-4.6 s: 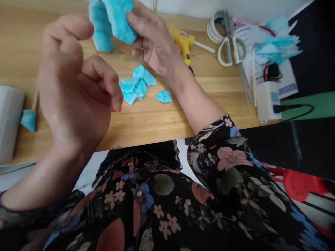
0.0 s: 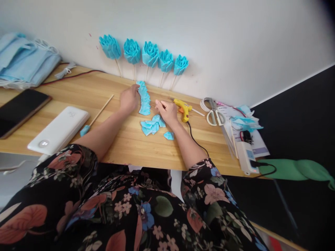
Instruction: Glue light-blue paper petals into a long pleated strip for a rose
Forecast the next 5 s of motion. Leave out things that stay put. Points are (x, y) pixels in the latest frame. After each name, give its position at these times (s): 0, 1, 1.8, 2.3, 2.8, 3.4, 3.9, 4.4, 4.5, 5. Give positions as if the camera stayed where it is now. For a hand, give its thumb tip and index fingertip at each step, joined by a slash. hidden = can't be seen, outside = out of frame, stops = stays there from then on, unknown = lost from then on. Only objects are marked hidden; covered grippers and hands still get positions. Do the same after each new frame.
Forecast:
small pointed light-blue petal: hidden hidden hidden (165, 107) (185, 101) (184, 108) (189, 104) (161, 122) (161, 122) hidden
broad folded light-blue petal: hidden hidden hidden (147, 112) (134, 95) (164, 128) (131, 99) (139, 110) (146, 118) (146, 119)
left hand: (136, 92)/(139, 87) (149, 106)/(154, 102) (149, 122)/(148, 123) (145, 110)/(143, 114) (131, 98)/(132, 103) (165, 135)/(166, 119) (130, 94)/(129, 99) (136, 101)/(138, 108) (147, 109)/(147, 116) (147, 108)/(144, 118)
right hand: (155, 100)/(155, 110) (160, 94)/(159, 108) (153, 113)/(158, 118) (167, 99)/(167, 108) (186, 93)/(181, 107) (177, 94)/(174, 104) (188, 94)/(180, 100) (159, 112)/(157, 111) (156, 115)/(154, 110) (159, 108)/(156, 104)

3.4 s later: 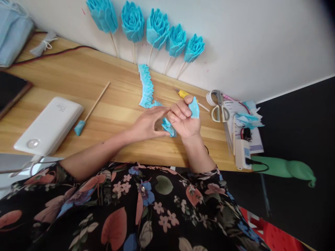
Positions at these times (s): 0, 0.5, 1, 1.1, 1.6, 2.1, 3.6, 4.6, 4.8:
small pointed light-blue petal: (171, 133) (171, 133) (171, 133) (171, 133) (171, 133) (171, 133) (171, 133) (175, 110) (177, 112)
small pointed light-blue petal: (194, 108) (198, 101) (164, 118) (164, 118) hidden hidden hidden hidden hidden
broad folded light-blue petal: (167, 126) (132, 92) (141, 105) (149, 116) (149, 116) (135, 130) stops
left hand: (169, 133)/(171, 116) (130, 85)/(128, 90) (138, 93)/(139, 102) (151, 104)/(149, 112) (151, 104)/(146, 114) (157, 114)/(155, 107) (141, 94)/(141, 93) (139, 96)/(142, 96) (138, 96)/(142, 96)
right hand: (188, 91)/(182, 102) (199, 90)/(188, 95) (163, 106)/(160, 104) (159, 109)/(156, 103) (163, 103)/(160, 98) (162, 106)/(159, 98) (179, 101)/(176, 103) (174, 111)/(178, 111) (177, 112)/(179, 104)

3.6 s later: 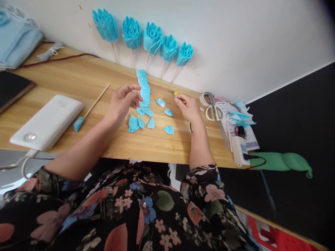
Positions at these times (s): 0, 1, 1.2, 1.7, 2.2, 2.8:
small pointed light-blue petal: (169, 130) (171, 108) (174, 110) (172, 108) (172, 106) hidden
left hand: (139, 91)/(140, 91) (137, 94)/(141, 93) (137, 95)/(141, 94) (137, 96)/(141, 93) (141, 98)/(145, 96) (140, 98)/(144, 96)
right hand: (175, 101)/(173, 102) (171, 109)/(175, 110) (174, 111)/(175, 103) (174, 107)/(173, 98) (173, 101)/(171, 99) (148, 113)/(147, 110)

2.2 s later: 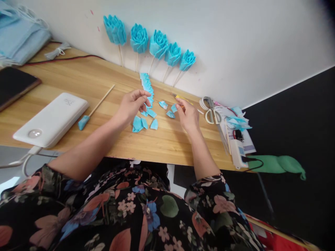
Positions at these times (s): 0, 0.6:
right hand: (176, 104)/(174, 101) (152, 114)/(150, 111)

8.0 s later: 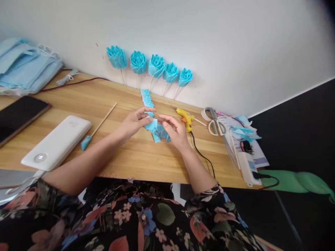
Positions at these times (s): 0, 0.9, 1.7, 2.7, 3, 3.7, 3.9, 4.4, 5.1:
broad folded light-blue petal: (152, 125) (156, 118) (140, 105) (153, 120) (152, 121) (153, 128) (157, 124) stops
folded light-blue petal: hidden hidden (160, 119) (145, 137) (149, 144) (139, 138) stops
left hand: (155, 120)/(156, 112) (153, 121)/(157, 118) (136, 103)/(134, 107) (151, 114)/(148, 117) (151, 115)/(148, 118) (156, 120)/(152, 124) (157, 118)/(152, 124) (157, 125)/(153, 126) (158, 122)/(153, 124)
right hand: (162, 123)/(157, 117) (160, 123)/(158, 116) (161, 123)/(160, 115) (151, 135)/(154, 146) (146, 140)/(153, 145) (155, 128)/(155, 129) (158, 124)/(158, 126) stops

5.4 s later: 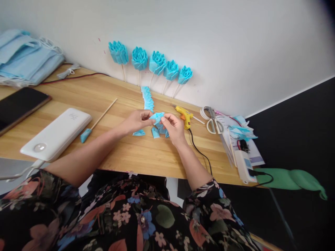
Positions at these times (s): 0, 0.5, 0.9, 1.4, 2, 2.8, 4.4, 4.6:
broad folded light-blue petal: (157, 118) (157, 119) (157, 119) (158, 118) (157, 122) (157, 118) (153, 114) (152, 113)
left hand: (157, 122)/(153, 123) (156, 123)/(152, 123) (156, 124)/(152, 123) (158, 124)/(154, 125) (157, 122)/(153, 122) (159, 113)/(154, 117) (154, 112)/(149, 118) (153, 109)/(149, 118)
right hand: (160, 117)/(160, 119) (163, 115)/(159, 118) (163, 116)/(161, 120) (164, 115)/(162, 119) (162, 116)/(159, 122) (159, 121)/(157, 109) (198, 103)/(195, 100) (215, 123)/(216, 119)

